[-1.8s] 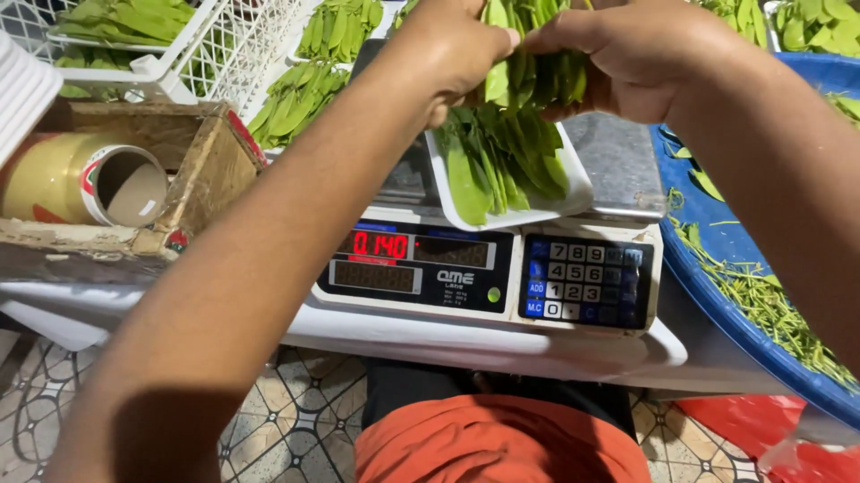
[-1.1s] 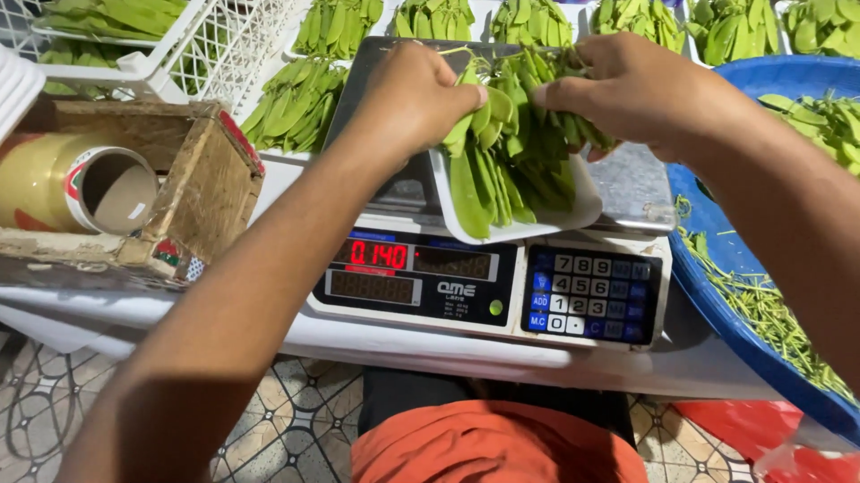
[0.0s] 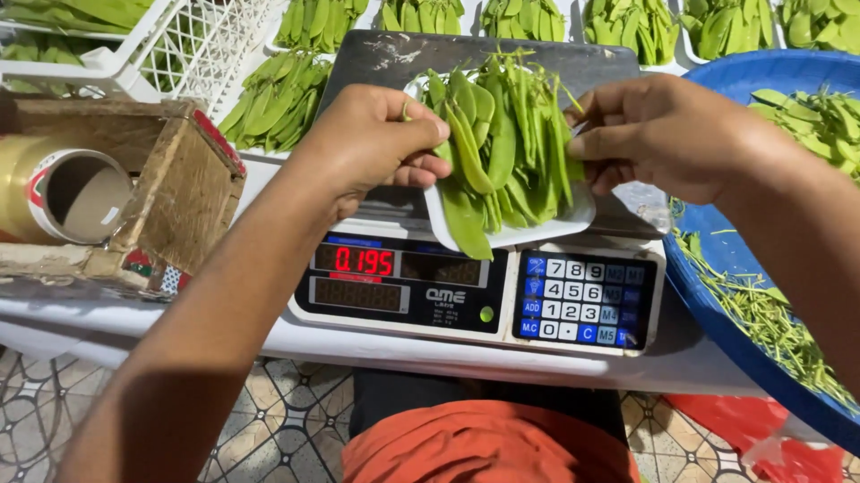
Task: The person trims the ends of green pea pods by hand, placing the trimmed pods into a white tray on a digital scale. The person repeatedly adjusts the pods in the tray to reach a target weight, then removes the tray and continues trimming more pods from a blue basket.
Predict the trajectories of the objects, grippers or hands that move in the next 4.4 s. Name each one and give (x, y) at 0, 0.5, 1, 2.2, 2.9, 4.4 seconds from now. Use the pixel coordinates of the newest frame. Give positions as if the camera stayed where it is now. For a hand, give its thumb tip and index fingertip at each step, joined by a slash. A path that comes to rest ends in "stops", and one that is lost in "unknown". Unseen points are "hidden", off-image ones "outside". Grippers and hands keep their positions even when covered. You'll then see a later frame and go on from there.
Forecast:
large bunch of green pea pods: (508, 131) (505, 135) (496, 134) (497, 136) (495, 144) (502, 142)
left hand: (444, 135)/(445, 132) (448, 148)/(445, 127) (460, 258)/(443, 109) (462, 234)/(430, 108) (444, 203)/(438, 141) (296, 120)/(318, 112)
right hand: (577, 147)/(571, 148) (572, 158)/(572, 166) (560, 229)/(571, 118) (547, 225)/(568, 134) (546, 228)/(566, 135) (604, 204)/(611, 91)

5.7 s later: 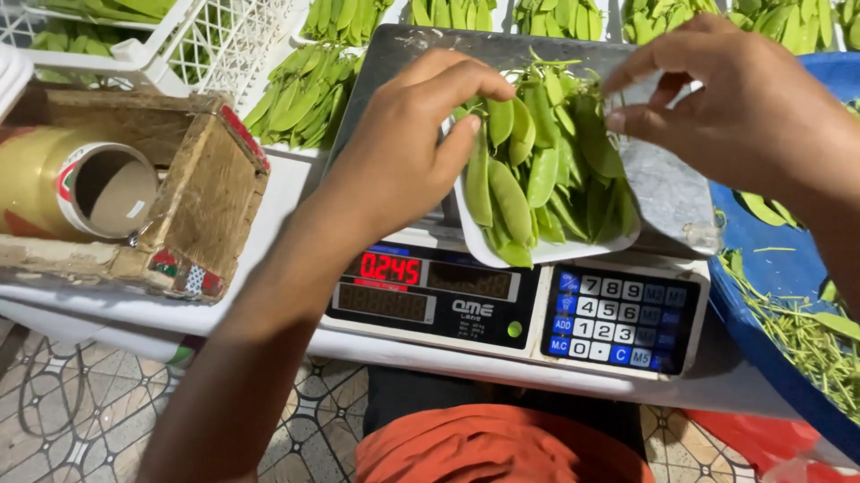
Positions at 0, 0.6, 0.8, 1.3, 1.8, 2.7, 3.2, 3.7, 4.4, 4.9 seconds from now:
small bunch of green pea pods: hidden hidden hidden hidden hidden (852, 332) (795, 315) (855, 290) (702, 353) (676, 355)
left hand: (470, 119)/(505, 99) (434, 140)/(461, 107) (414, 145)/(441, 120) (433, 165)/(455, 141) (415, 180)/(442, 163) outside (642, 470)/(628, 475) unknown
right hand: (621, 122)/(612, 90) (648, 130)/(646, 119) (650, 182)/(640, 190) (621, 180)/(620, 185) (630, 206)/(626, 176) (810, 230)/(795, 217) (845, 329)/(839, 308) outside outside (836, 395)/(839, 395)

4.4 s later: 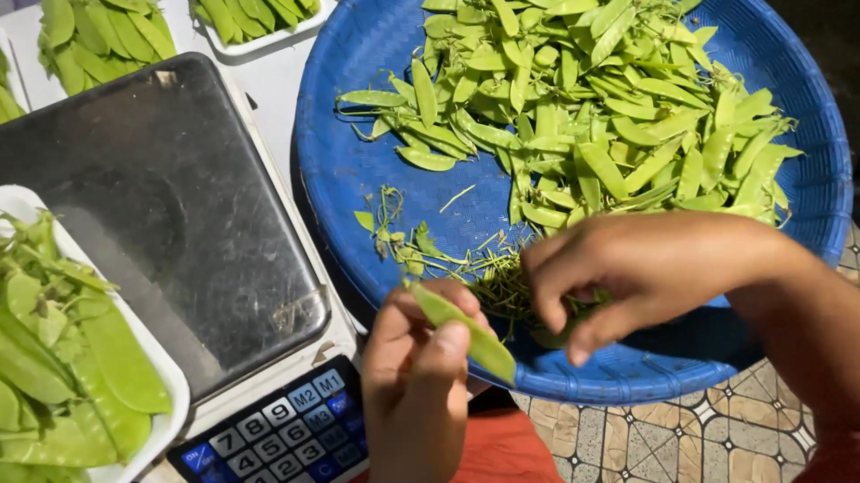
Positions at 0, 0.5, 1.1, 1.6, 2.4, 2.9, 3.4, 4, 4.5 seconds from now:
small bunch of green pea pods: (461, 330) (454, 332) (452, 332) (464, 328) (455, 340) (475, 337) (452, 334) (426, 317) (452, 310)
green pea pod: (562, 327) (546, 296) (530, 263) (508, 312) hidden hidden hidden hidden hidden
left hand: (462, 336)/(467, 316) (472, 334)/(464, 273) (464, 327)/(465, 272) (464, 305)/(477, 252) (460, 290)/(489, 252) (467, 276)/(491, 247) (455, 287)/(460, 256) (452, 292)/(459, 280) (499, 289)/(498, 288)
right hand: (576, 367)/(565, 333) (556, 318)/(559, 315) (547, 271)/(528, 260) (530, 302)/(492, 294) (567, 288)/(566, 278) (544, 298)/(554, 283) (502, 241)/(471, 207) (513, 232)/(510, 235) (511, 266)/(498, 271)

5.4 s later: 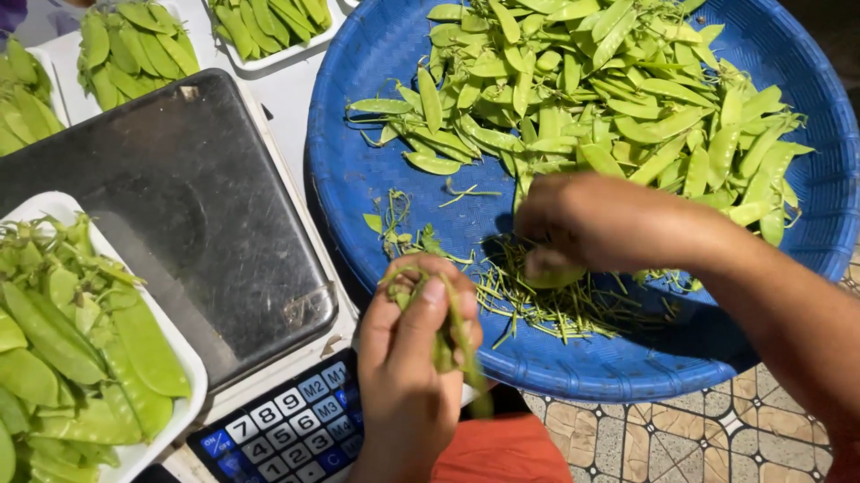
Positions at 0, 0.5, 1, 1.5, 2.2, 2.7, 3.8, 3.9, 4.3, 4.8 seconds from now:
small bunch of green pea pods: (433, 325) (428, 309) (450, 328) (470, 327) (419, 310) (473, 311) (420, 289) (433, 288) (323, 388) (330, 368)
curved green pea pod: (554, 276) (520, 299) hidden hidden hidden hidden hidden hidden hidden hidden
green pea pod: hidden hidden hidden (554, 152) (526, 234) hidden hidden hidden hidden hidden
green pea pod: hidden hidden hidden hidden hidden hidden (578, 253) (523, 283) hidden hidden
short green pea pod: hidden hidden hidden hidden (434, 205) (434, 205) (434, 205) (434, 205) (422, 204) (419, 289)
left hand: (440, 285)/(449, 286) (476, 299)/(446, 230) (464, 292)/(461, 279) (483, 279)/(487, 264) (459, 273)/(442, 250) (519, 290)/(505, 291) (485, 262)/(448, 210) (513, 280)/(467, 230) (326, 332)/(325, 270) (287, 317)/(325, 265)
right hand: (532, 266)/(520, 237) (523, 278)/(517, 273) (569, 161)/(559, 140) (587, 144)/(592, 124) (565, 221)/(567, 212) (525, 292)/(510, 279) (571, 218)/(559, 206) (543, 237)/(530, 217) (438, 212)/(436, 198) (437, 256)/(431, 254)

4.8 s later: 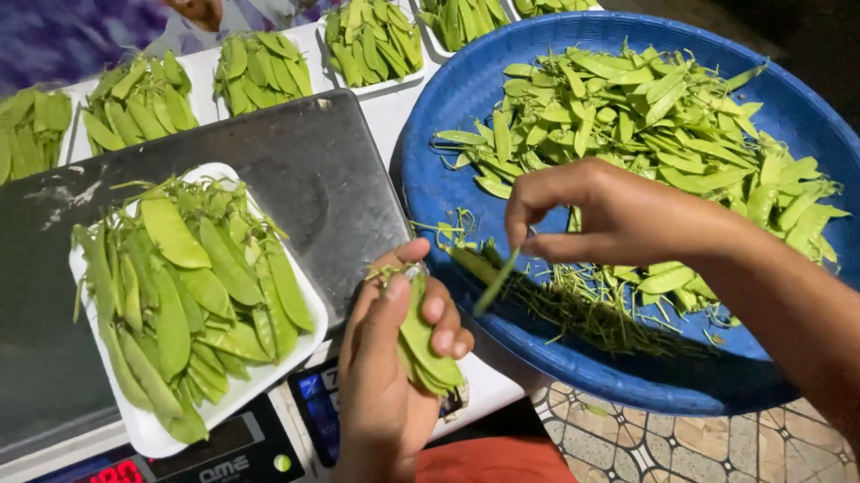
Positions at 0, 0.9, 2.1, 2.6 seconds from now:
small bunch of green pea pods: (422, 333) (374, 342) (463, 311) (477, 316)
green pea pod with stem: (473, 266) (455, 250) hidden hidden
left hand: (398, 281)/(424, 249) (420, 314)/(409, 300) (489, 294)/(486, 285) (510, 304)/(506, 307)
right hand: (518, 254)/(513, 251) (488, 212)/(489, 217) (511, 270)/(509, 274) (519, 285)/(529, 297)

